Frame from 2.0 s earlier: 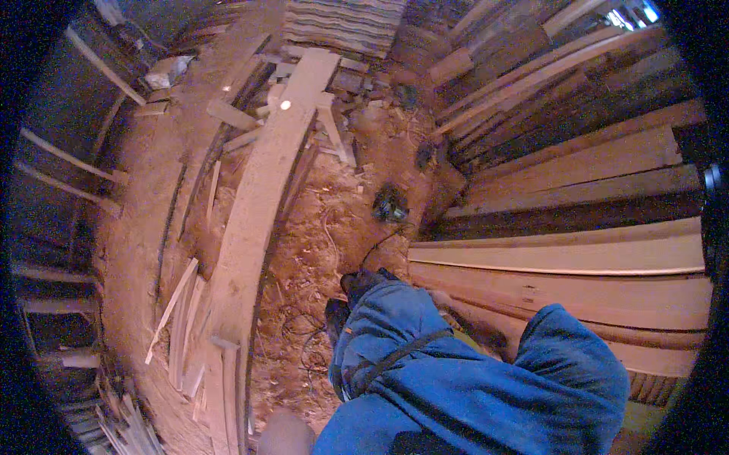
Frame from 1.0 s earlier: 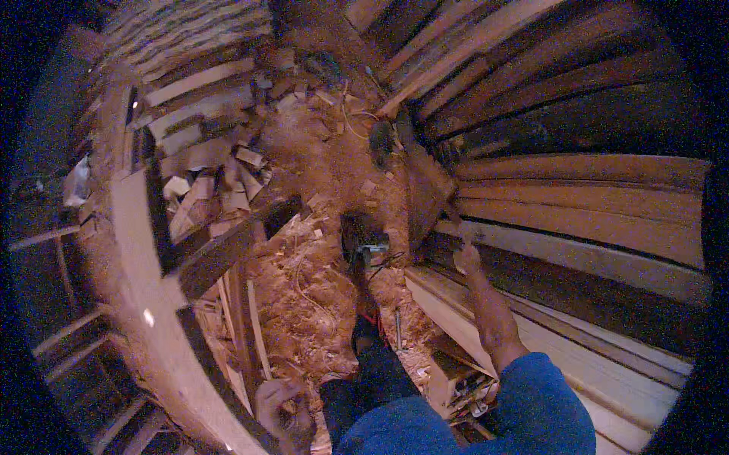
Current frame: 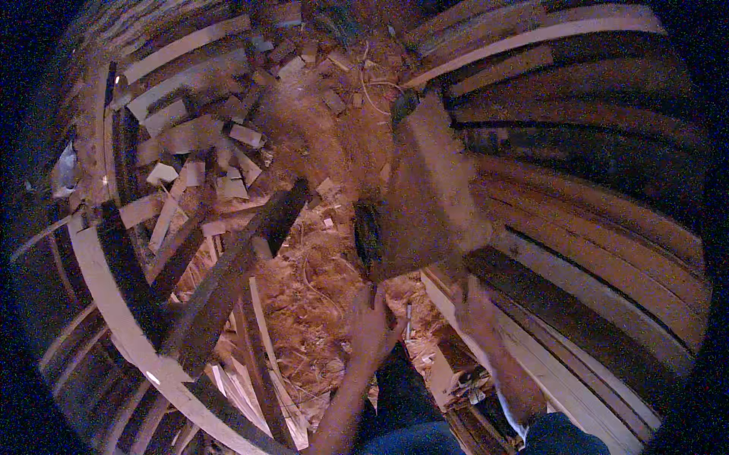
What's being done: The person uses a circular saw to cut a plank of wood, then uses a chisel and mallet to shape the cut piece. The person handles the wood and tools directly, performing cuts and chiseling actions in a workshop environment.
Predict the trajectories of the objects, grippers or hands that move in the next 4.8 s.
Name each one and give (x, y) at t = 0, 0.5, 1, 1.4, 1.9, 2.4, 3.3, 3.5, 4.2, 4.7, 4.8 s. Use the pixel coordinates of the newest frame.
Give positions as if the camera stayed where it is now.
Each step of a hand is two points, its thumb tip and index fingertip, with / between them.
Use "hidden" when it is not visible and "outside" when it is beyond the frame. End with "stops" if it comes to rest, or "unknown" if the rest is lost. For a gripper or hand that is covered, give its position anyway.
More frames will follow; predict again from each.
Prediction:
dark circular saw: (367, 231) (367, 231) (367, 231) (387, 221) (397, 262) (369, 305) (393, 406) (403, 402) (431, 426) outside outside
triangular wooden saw guide: (431, 193) (324, 324) (331, 362) (327, 399) (364, 445) outside outside outside outside stops
left hand: (397, 315)/(377, 289) (331, 359)/(312, 349) (343, 393)/(323, 388) (350, 426)/(328, 422) (383, 449)/(370, 451) outside outside outside outside stops
right hand: (452, 288)/(467, 271) (375, 298)/(378, 295) (375, 273)/(378, 267) (393, 252)/(394, 242) (399, 282)/(392, 268) (364, 339)/(357, 329) (389, 423)/(388, 415) (398, 417)/(397, 409) (429, 432)/(430, 432) outside outside

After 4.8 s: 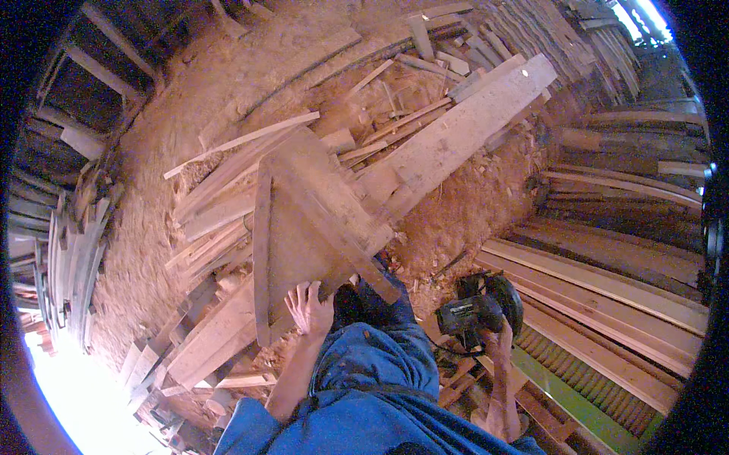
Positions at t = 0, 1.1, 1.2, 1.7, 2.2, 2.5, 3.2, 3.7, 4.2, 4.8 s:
dark circular saw: (481, 312) (444, 265) (439, 264) (410, 270) (392, 252) (384, 245) (371, 229) (362, 219) (348, 205) (318, 172)
triangular wooden saw guide: (316, 225) (307, 222) (307, 221) (308, 220) (304, 219) (303, 224) (294, 216) (293, 209) (287, 192) (293, 254)
left hand: (331, 295)/(318, 282) (265, 258)/(251, 268) (265, 257)/(251, 268) (266, 258)/(252, 268) (267, 256)/(254, 266) (267, 257)/(251, 264) (268, 255)/(249, 261) (268, 257)/(254, 266) (267, 256)/(259, 268) (261, 258)/(251, 266)
right hand: (483, 327)/(487, 312) (453, 306)/(457, 287) (448, 306)/(452, 288) (414, 310)/(418, 290) (392, 289)/(400, 277) (384, 281)/(393, 271) (367, 261)/(374, 254) (356, 254)/(364, 245) (335, 239)/(347, 229) (291, 194)/(303, 184)

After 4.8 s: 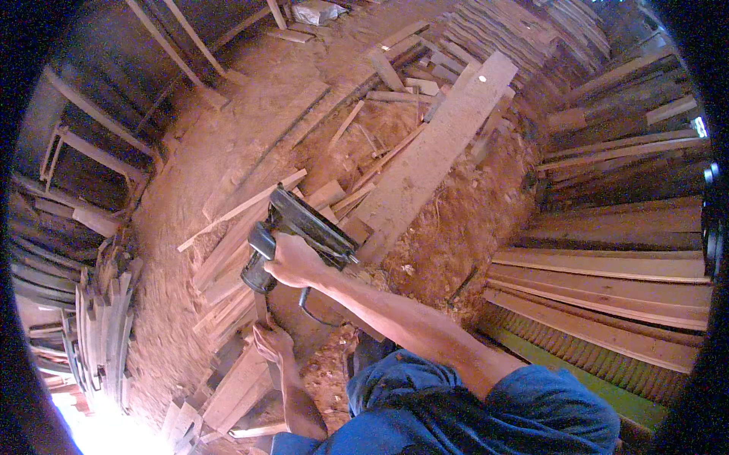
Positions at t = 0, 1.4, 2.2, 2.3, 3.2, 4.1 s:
dark circular saw: (294, 237) (422, 292) (400, 291) (398, 292) (357, 274) (331, 254)
triangular wooden saw guide: (294, 307) (308, 266) (306, 268) (307, 269) (302, 266) (294, 269)
left hand: (266, 314)/(259, 322) (275, 304)/(265, 313) (277, 303)/(266, 311) (277, 303)/(265, 310) (279, 301)/(271, 312) (279, 302)/(271, 313)
right hand: (269, 261)/(279, 251) (431, 321)/(433, 302) (408, 321)/(410, 303) (406, 321)/(408, 302) (368, 298)/(368, 290) (337, 275)/(333, 263)

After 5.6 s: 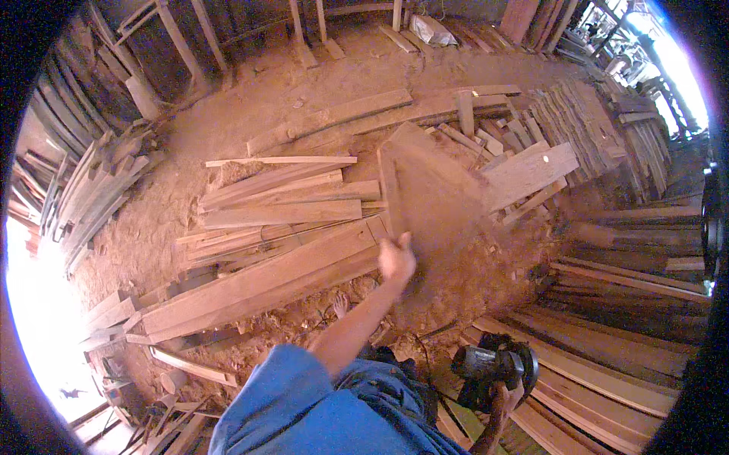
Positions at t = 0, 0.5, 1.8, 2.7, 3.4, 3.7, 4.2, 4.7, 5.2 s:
dark circular saw: (496, 369) (492, 376) (494, 349) (493, 365) (490, 371) (486, 379) (482, 380) (469, 351) (433, 309)
triangular wooden saw guide: (431, 202) (444, 194) (453, 197) (453, 197) (453, 197) (453, 200) (385, 234) (324, 243) (325, 238)
stack of wooden planks: (273, 276) (273, 276) (179, 269) (289, 266) (216, 302) stops
left hand: (407, 233)/(393, 241) (453, 238)/(429, 228) (103, 255)/(87, 269) (289, 300)/(302, 245) (438, 266)/(415, 255) (451, 234)/(432, 246) (342, 290)/(318, 276) (267, 287)/(255, 276) (270, 281)/(257, 271)
right hand: (499, 381)/(506, 371) (499, 390)/(506, 380) (502, 354)/(508, 341) (503, 373)/(508, 359) (494, 381)/(500, 370) (490, 389)/(496, 377) (484, 391)/(488, 376) (469, 368)/(475, 352) (432, 341)/(440, 324)

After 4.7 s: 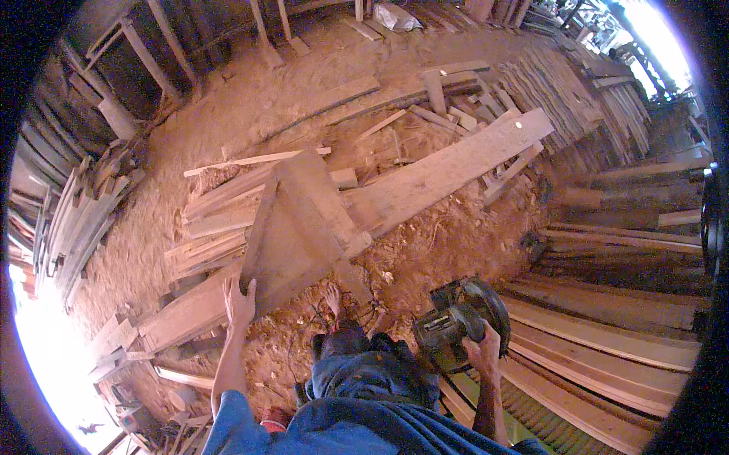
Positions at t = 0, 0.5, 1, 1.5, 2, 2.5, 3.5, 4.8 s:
dark circular saw: (462, 322) (417, 280) (390, 270) (382, 264) (363, 247) (352, 231) (323, 179) (423, 290)
triangular wooden saw guide: (302, 230) (302, 224) (300, 222) (302, 222) (298, 221) (292, 219) (295, 237) (294, 232)
left hand: (252, 282)/(239, 273) (254, 275)/(241, 267) (256, 266)/(239, 257) (262, 249)/(247, 248) (263, 249)/(249, 250) (264, 248)/(250, 251) (264, 249)/(252, 251) (247, 262)/(235, 260)
right hand: (465, 339)/(469, 322) (420, 313)/(426, 295) (391, 300)/(399, 279) (385, 294)/(393, 277) (363, 268)/(369, 264) (354, 256)/(360, 252) (318, 186)/(320, 177) (426, 322)/(432, 308)

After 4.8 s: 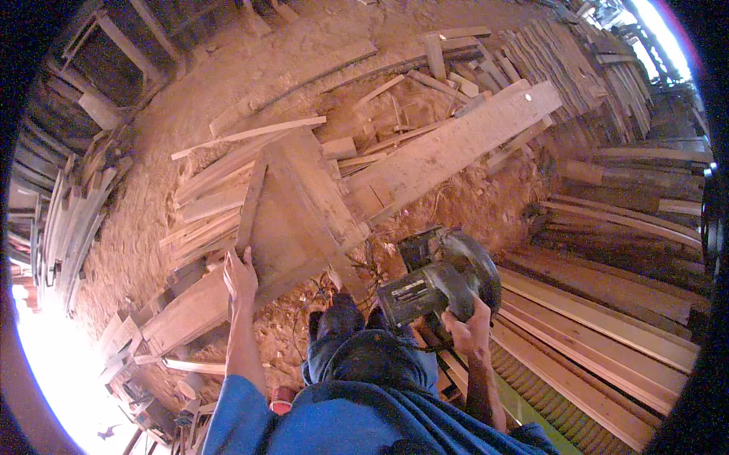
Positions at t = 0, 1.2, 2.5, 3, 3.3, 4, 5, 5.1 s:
dark circular saw: (441, 278) (392, 267) (346, 226) (332, 196) (321, 168) (503, 228) stops
triangular wooden saw guide: (296, 214) (292, 206) (287, 206) (282, 190) (284, 239) (297, 208) (471, 187) (476, 193)
left hand: (247, 249)/(233, 248) (249, 243)/(234, 243) (252, 245)/(238, 246) (249, 245)/(238, 249) (248, 243)/(239, 247) (246, 244)/(234, 246) (484, 203)/(466, 191) (486, 200)/(468, 188)
right hand: (444, 311)/(449, 296) (391, 306)/(397, 287) (344, 259)/(348, 251) (314, 223)/(325, 220) (288, 182)/(298, 178) (502, 258)/(506, 241) (492, 224)/(493, 228) (492, 225)/(494, 229)

